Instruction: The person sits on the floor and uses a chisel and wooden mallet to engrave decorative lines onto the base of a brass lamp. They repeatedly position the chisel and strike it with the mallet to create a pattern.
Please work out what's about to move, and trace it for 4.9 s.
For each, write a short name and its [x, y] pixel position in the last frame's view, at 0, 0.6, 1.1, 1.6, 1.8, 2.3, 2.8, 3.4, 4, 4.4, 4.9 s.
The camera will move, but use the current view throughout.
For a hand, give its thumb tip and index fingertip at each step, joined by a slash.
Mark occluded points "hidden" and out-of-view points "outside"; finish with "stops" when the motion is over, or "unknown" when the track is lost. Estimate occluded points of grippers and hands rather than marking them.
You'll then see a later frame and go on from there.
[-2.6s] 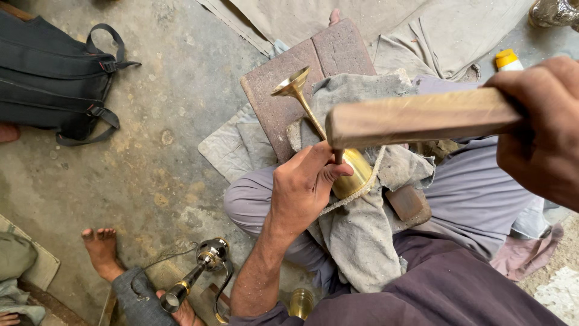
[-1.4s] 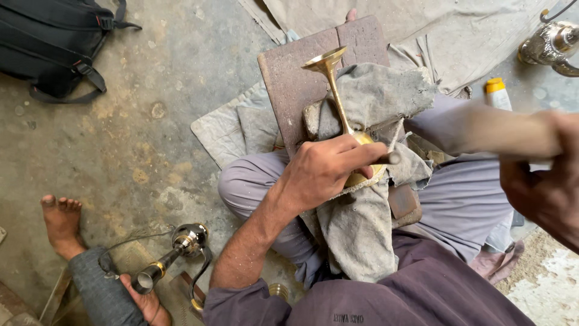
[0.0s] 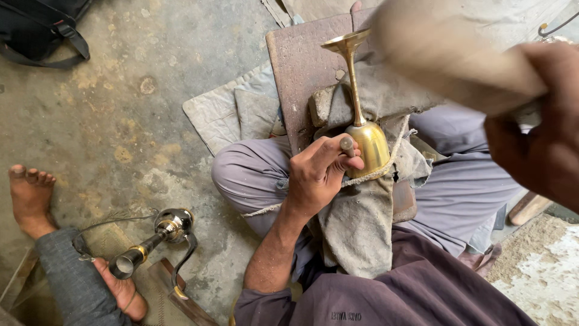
wooden mallet stick: [470, 68] [412, 107] [386, 110] [348, 3] [309, 1] [326, 15] [362, 53] [309, 75] [405, 80] [431, 73] [469, 87]
small metal chisel: [349, 149] [338, 154] [330, 156] [325, 172] [331, 172] [295, 144] [313, 133] [323, 135] [335, 140] [343, 144] [354, 133]
left hand: [353, 155]/[352, 138] [353, 158]/[343, 153] [346, 159]/[336, 153] [336, 182]/[331, 174] [342, 183]/[331, 172] [313, 141]/[296, 137] [330, 131]/[312, 122] [341, 131]/[327, 133] [353, 141]/[338, 137] [363, 148]/[347, 138] [371, 141]/[354, 123]
right hand: [502, 103]/[505, 65] [480, 102]/[461, 65] [450, 92]/[431, 71] [330, 38]/outside [311, 31]/outside [347, 41]/[378, 1] [444, 33]/[413, 2] [412, 32]/[388, 12] [506, 46]/[466, 13] [538, 78]/[508, 35] [556, 91]/[536, 57]

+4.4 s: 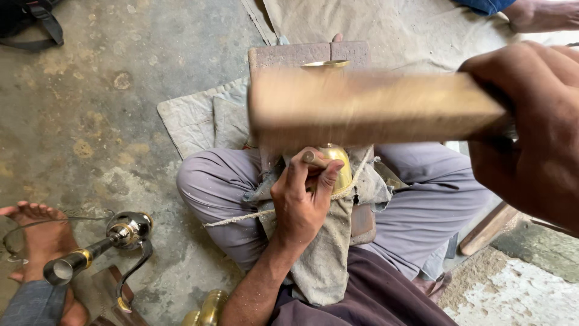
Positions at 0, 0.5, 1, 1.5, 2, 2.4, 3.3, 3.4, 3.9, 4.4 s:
wooden mallet stick: [403, 107] [435, 124] [434, 128] [400, 150] [443, 137] [416, 144] [420, 131] [430, 135] [444, 124] [391, 160]
small metal chisel: [319, 162] [330, 153] [326, 160] [321, 167] [316, 174] [321, 170] [333, 161] [336, 161] [343, 159] [322, 167]
left hand: [338, 168]/[324, 157] [345, 162]/[332, 144] [342, 168]/[328, 156] [322, 181]/[314, 173] [331, 179]/[316, 175] [335, 175]/[323, 161] [345, 174]/[332, 161] [346, 174]/[334, 156] [353, 175]/[338, 155] [324, 166]/[314, 152]
right hand: [490, 123]/[468, 83] [505, 137]/[490, 106] [493, 139]/[486, 104] [472, 144]/[462, 106] [469, 154]/[466, 115] [463, 139]/[463, 116] [466, 154]/[469, 128] [461, 157]/[468, 131] [467, 153]/[467, 137] [431, 168]/[431, 154]

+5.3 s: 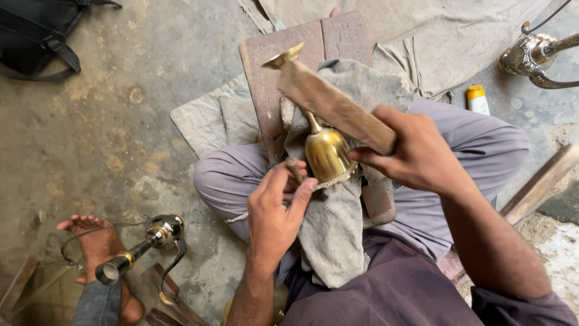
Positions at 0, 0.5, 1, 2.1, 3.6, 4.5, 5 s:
wooden mallet stick: [348, 114] [437, 118] [401, 56] [450, 162] [465, 128] [472, 114] [472, 93]
small metal chisel: [295, 172] [268, 128] [311, 161] [279, 189] [359, 134] [338, 143] [330, 151]
brass goblet: [317, 131] [317, 131] [331, 133] [330, 126] stops
left hand: [314, 178]/[302, 164] [281, 130]/[280, 127] [353, 174]/[317, 154] [294, 187]/[286, 185] [357, 157]/[361, 125] [346, 160]/[340, 130] [344, 160]/[333, 139]
right hand: [351, 157]/[372, 132] [409, 165]/[430, 135] [374, 116]/[363, 65] [432, 192]/[453, 161] [484, 154]/[502, 128] [523, 149]/[524, 105] [508, 142]/[520, 101]

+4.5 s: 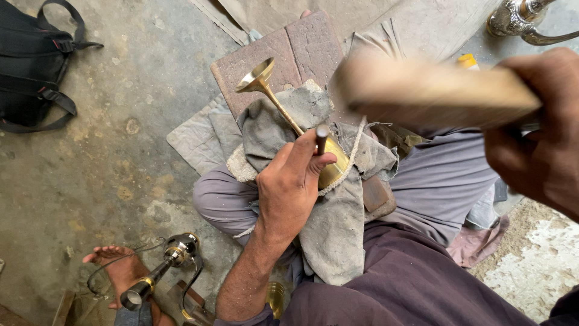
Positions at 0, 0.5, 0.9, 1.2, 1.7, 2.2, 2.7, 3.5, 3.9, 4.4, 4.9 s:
wooden mallet stick: [448, 93] [438, 75] [491, 113] [483, 120] [456, 135] [453, 102] [424, 94] [371, 127] [412, 133] [400, 199] [400, 199]
small metal chisel: [321, 143] [313, 153] [346, 144] [359, 146] [346, 152] [329, 148] [315, 155] [302, 166] [296, 171] hidden hidden
brass goblet: [303, 136] [303, 136] [303, 136] [303, 136] [303, 136] [303, 136] [303, 136] [303, 136] [303, 136] [303, 136] [280, 149]
grey rag: [333, 195] [333, 195] [333, 195] [333, 195] [333, 195] [333, 195] [333, 195] [333, 195] [333, 195] [315, 182] [306, 197]
left hand: [333, 158]/[321, 130] [328, 159]/[314, 141] [336, 158]/[343, 134] [336, 155]/[357, 135] [336, 160]/[344, 142] [326, 153]/[328, 135] [326, 157]/[316, 146] [327, 161]/[319, 153] [314, 171]/[304, 167] [362, 212]/[327, 180] [344, 208]/[303, 196]
right hand: [511, 118]/[502, 73] [490, 116]/[490, 74] [506, 124]/[512, 101] [484, 131]/[499, 114] [485, 119]/[497, 104] [508, 105]/[501, 81] [473, 103]/[461, 57] [455, 112]/[435, 73] [477, 144]/[466, 109] [374, 134]/[375, 109] [293, 176]/[296, 124]

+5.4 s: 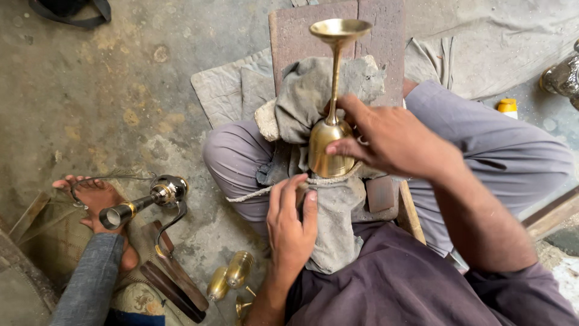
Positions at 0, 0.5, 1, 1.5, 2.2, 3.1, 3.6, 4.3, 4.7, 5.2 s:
wooden mallet stick: [411, 214] [411, 214] [411, 214] [419, 204] [503, 62] [536, 78] [471, 130] [530, 138] [493, 146] [527, 58]
small metal chisel: hidden hidden [277, 179] [289, 156] [347, 124] [381, 123] [390, 134] [387, 149] [379, 150] [305, 136]
brass goblet: [332, 120] [321, 120] [317, 115] stops
left hand: [313, 192]/[302, 179] [323, 189]/[307, 177] [296, 184]/[285, 170] [314, 163]/[298, 152] [356, 143]/[346, 104] [363, 134]/[378, 114] [357, 140]/[383, 128] [355, 152]/[384, 137] [352, 160]/[380, 134] [319, 142]/[308, 122]
right hand: [327, 148]/[340, 112] [313, 153]/[331, 111] [409, 134]/[416, 131] [410, 212]/[427, 203] [497, 123]/[531, 97] [478, 143]/[501, 118] [477, 147]/[496, 138] [503, 161]/[528, 151] [534, 164]/[542, 144] [506, 158]/[533, 110]

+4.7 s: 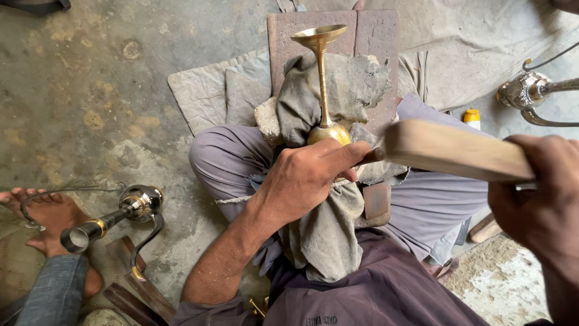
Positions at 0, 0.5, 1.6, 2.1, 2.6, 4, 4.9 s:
wooden mallet stick: [466, 152] [496, 75] [304, 61] [305, 50] [389, 94] [400, 276] [400, 276]
small metal chisel: [369, 157] [295, 142] [309, 139] [313, 147] [327, 151] [312, 223] hidden
brass goblet: [326, 122] [326, 122] [326, 122] [326, 122] [326, 122] [338, 86] [338, 78]
grey rag: [335, 192] [335, 192] [335, 192] [335, 192] [335, 192] [335, 192] [324, 162]
left hand: [343, 166]/[372, 141] [311, 148]/[298, 128] [327, 144]/[315, 134] [335, 153]/[323, 147] [344, 158]/[329, 147] [330, 241]/[301, 178] [288, 119]/[225, 56]
right hand: [498, 168]/[506, 151] [477, 164]/[499, 121] [420, 40]/[388, 17] [433, 37]/[411, 14] [495, 80]/[454, 37] [327, 114]/[346, 77] [334, 113]/[357, 79]

